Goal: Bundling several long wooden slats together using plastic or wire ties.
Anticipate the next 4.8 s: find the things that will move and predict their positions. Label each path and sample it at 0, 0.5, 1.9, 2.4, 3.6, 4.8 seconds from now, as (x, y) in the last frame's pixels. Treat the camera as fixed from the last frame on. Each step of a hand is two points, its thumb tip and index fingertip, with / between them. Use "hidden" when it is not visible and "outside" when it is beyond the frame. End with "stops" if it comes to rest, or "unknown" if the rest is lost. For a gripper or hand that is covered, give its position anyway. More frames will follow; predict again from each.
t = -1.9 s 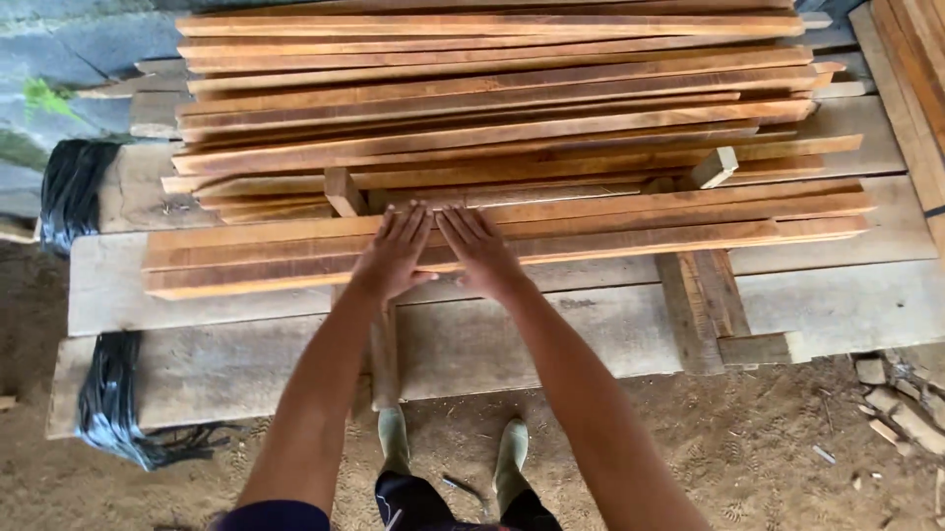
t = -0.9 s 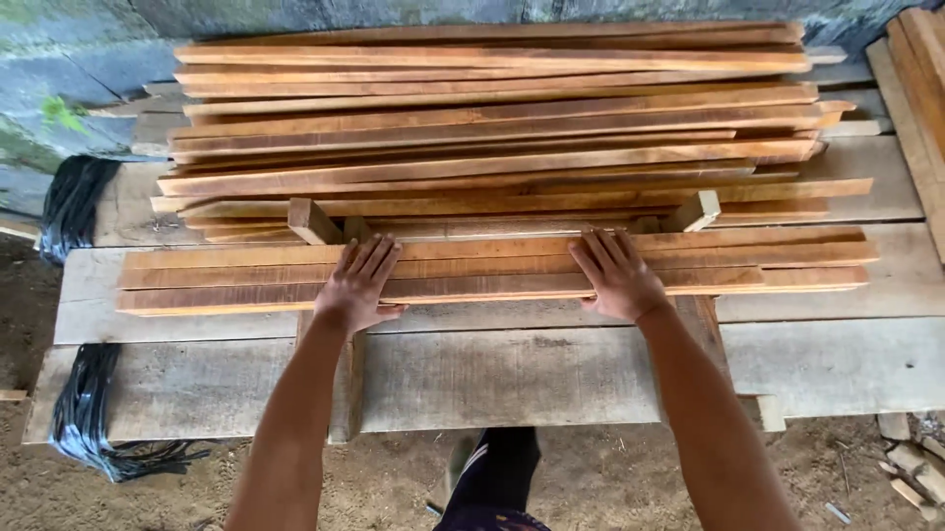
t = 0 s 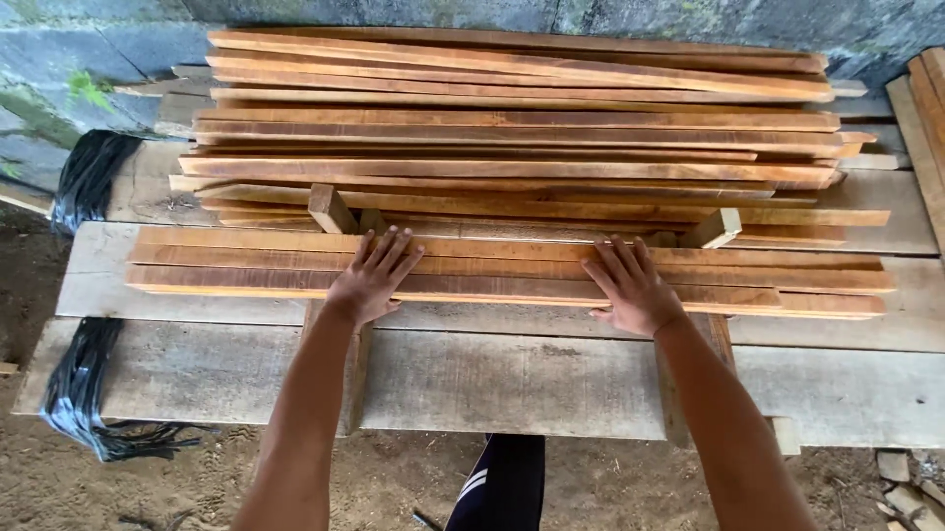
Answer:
stack of reddish-brown wooden slats: (502, 289) (502, 289) (504, 277) (508, 290) (506, 291) (512, 312)
left hand: (391, 303)/(421, 248) (394, 304)/(427, 247) (405, 294)/(428, 231) (406, 307)/(426, 246) (421, 313)/(414, 289) (423, 332)/(412, 313)
right hand: (597, 306)/(582, 259) (600, 304)/(582, 256) (636, 293)/(634, 244) (636, 304)/(634, 257) (635, 322)/(640, 305) (632, 346)/(636, 331)

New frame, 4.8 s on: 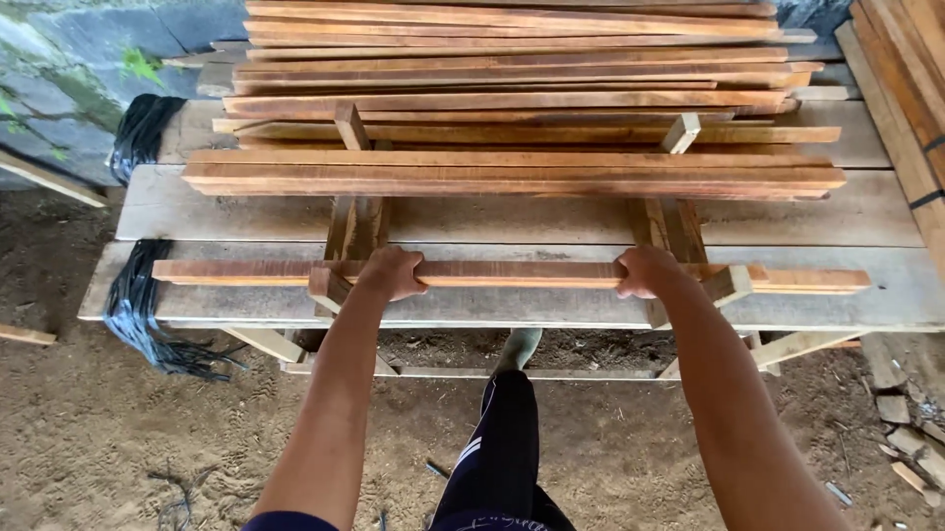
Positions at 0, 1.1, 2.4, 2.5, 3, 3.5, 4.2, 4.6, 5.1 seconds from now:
stack of reddish-brown wooden slats: (509, 274) (506, 281) (514, 277) (519, 274) (541, 276) (527, 271) (512, 252) (509, 252) (523, 261)
left hand: (426, 289)/(415, 273) (479, 300)/(471, 278) (480, 309)/(473, 288) (481, 305)/(473, 285) (459, 275)/(434, 302) (455, 275)/(433, 299) (456, 276)/(435, 295) (455, 276)/(437, 290) (498, 278)/(478, 297)
right hand: (622, 297)/(626, 283) (528, 303)/(536, 288) (507, 287)/(538, 298) (508, 291)/(540, 304) (525, 285)/(557, 313) (525, 281)/(559, 314) (525, 281)/(553, 307) (529, 276)/(552, 303) (529, 270)/(551, 307)

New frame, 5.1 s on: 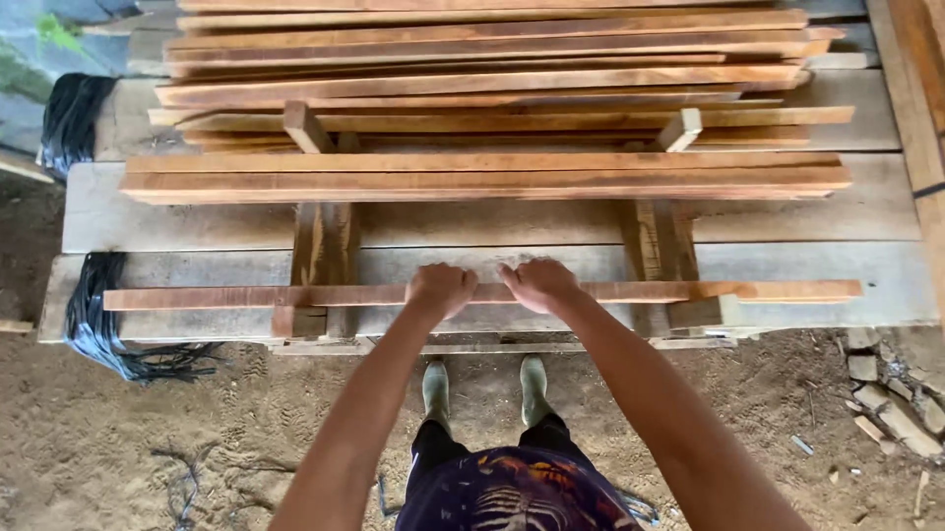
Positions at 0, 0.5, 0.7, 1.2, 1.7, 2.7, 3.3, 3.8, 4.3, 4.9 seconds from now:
stack of reddish-brown wooden slats: (484, 294) (495, 305) (463, 336) stops
stack of orange wooden slats: (487, 184) (487, 184) (487, 184) (487, 184) (463, 199) (461, 245) (469, 267) (471, 252) (467, 258) (473, 280)
left hand: (471, 278)/(453, 295) (370, 285)/(371, 287) (370, 283)/(376, 284) (382, 265)/(379, 271) (349, 195)/(353, 212) (354, 234)/(355, 262) (370, 291)/(368, 266) (365, 282)/(365, 261) (371, 290)/(362, 270) (375, 299)/(361, 272)
right hand: (504, 269)/(530, 305) (592, 273)/(617, 303) (593, 267)/(602, 292) (588, 275)/(600, 281) (613, 185)/(615, 215) (631, 225)/(623, 248) (571, 287)/(583, 270) (569, 281)/(593, 269) (576, 293)/(594, 273) (574, 300)/(602, 288)

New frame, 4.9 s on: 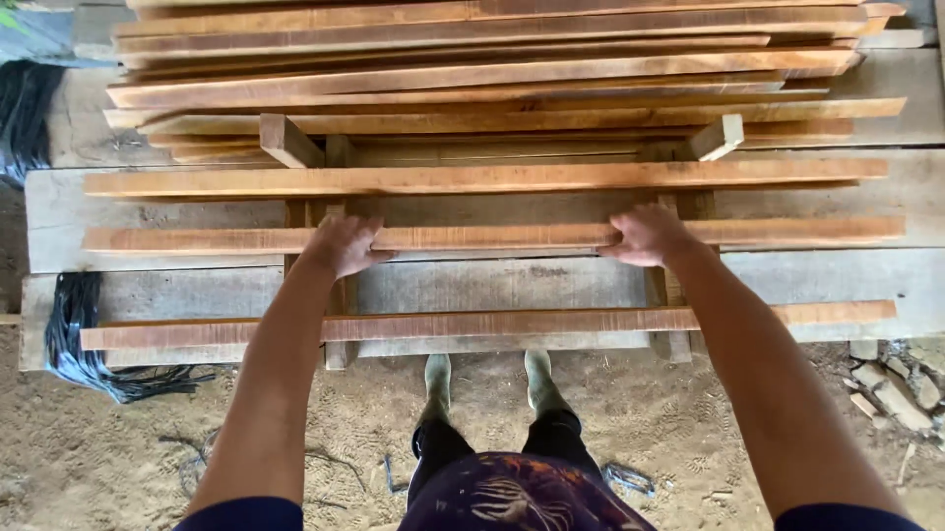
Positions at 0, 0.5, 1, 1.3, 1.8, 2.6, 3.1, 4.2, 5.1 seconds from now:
stack of orange wooden slats: (495, 237) (501, 256) (498, 286) (495, 290) (493, 280) (490, 280) (484, 279) (470, 276) (460, 254)
left hand: (388, 259)/(371, 231) (411, 258)/(381, 256) (403, 266)/(395, 277) (450, 277)/(438, 281) (452, 270)/(440, 272) (374, 270)/(368, 274) (380, 266)/(369, 268) (366, 252)/(366, 264) (369, 258)/(370, 264)
right hand: (598, 257)/(627, 244) (593, 244)/(610, 249) (599, 273)/(613, 277) (534, 285)/(563, 285) (531, 269)/(538, 269) (624, 250)/(636, 257) (617, 249)/(629, 255) (602, 231)/(622, 249) (602, 241)/(620, 248)

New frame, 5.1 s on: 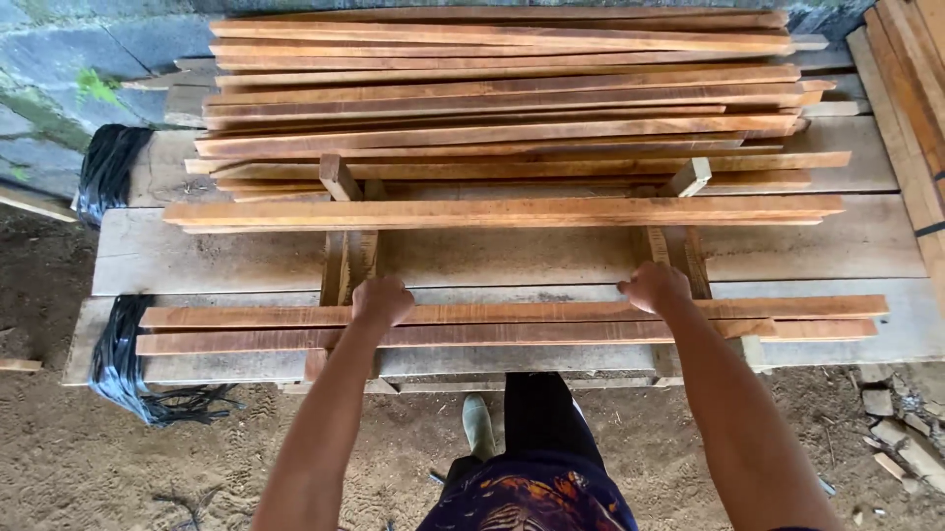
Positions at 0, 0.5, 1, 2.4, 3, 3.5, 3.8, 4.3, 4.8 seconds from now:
stack of light orange wooden slats: (503, 212) (503, 212) (491, 212) (496, 267) (502, 260) (492, 264) stops
left hand: (401, 296)/(399, 303) (411, 238)/(413, 199) (409, 238)/(405, 221) (424, 257)/(414, 271) (424, 254)/(417, 261) (473, 276)/(461, 261) (473, 278)/(462, 262) (421, 325)/(416, 257) (403, 322)/(403, 261)
right hand: (620, 284)/(637, 291) (585, 231)/(590, 195) (579, 238)/(596, 228) (582, 253)/(596, 272) (598, 249)/(607, 265) (494, 274)/(508, 272) (482, 272)/(498, 265) (580, 318)/(589, 254) (587, 318)/(599, 257)

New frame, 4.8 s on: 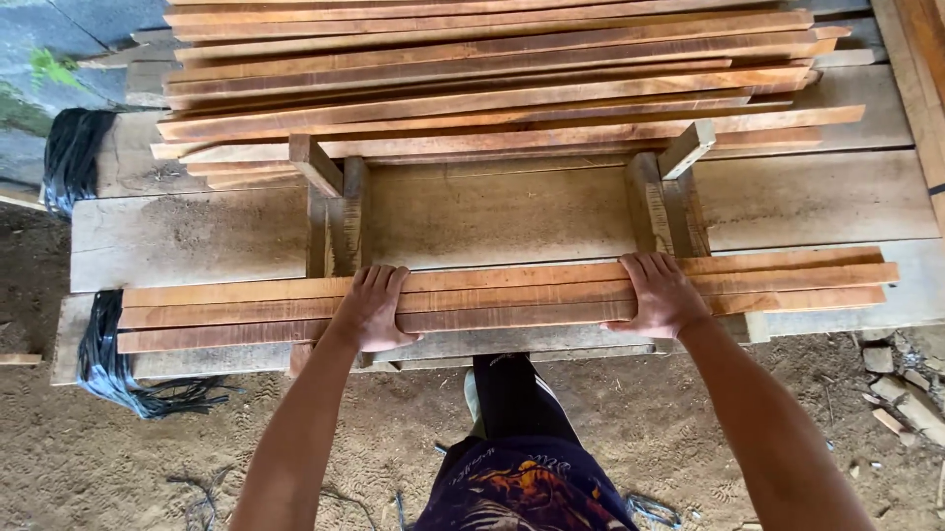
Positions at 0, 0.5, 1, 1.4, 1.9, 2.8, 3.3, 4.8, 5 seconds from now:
left hand: (410, 337)/(406, 272) (412, 338)/(410, 269) (518, 341)/(511, 270) (575, 329)/(591, 266) (572, 328)/(586, 259) (640, 324)/(632, 259) (644, 324)/(640, 263) (655, 325)/(645, 265) (659, 325)/(649, 264)
right hand: (608, 326)/(621, 261) (611, 326)/(622, 259) (608, 326)/(619, 260) (603, 330)/(614, 263) (741, 301)/(737, 256) (745, 321)/(734, 249) (745, 317)/(727, 255) (725, 327)/(692, 265) (720, 297)/(700, 257)

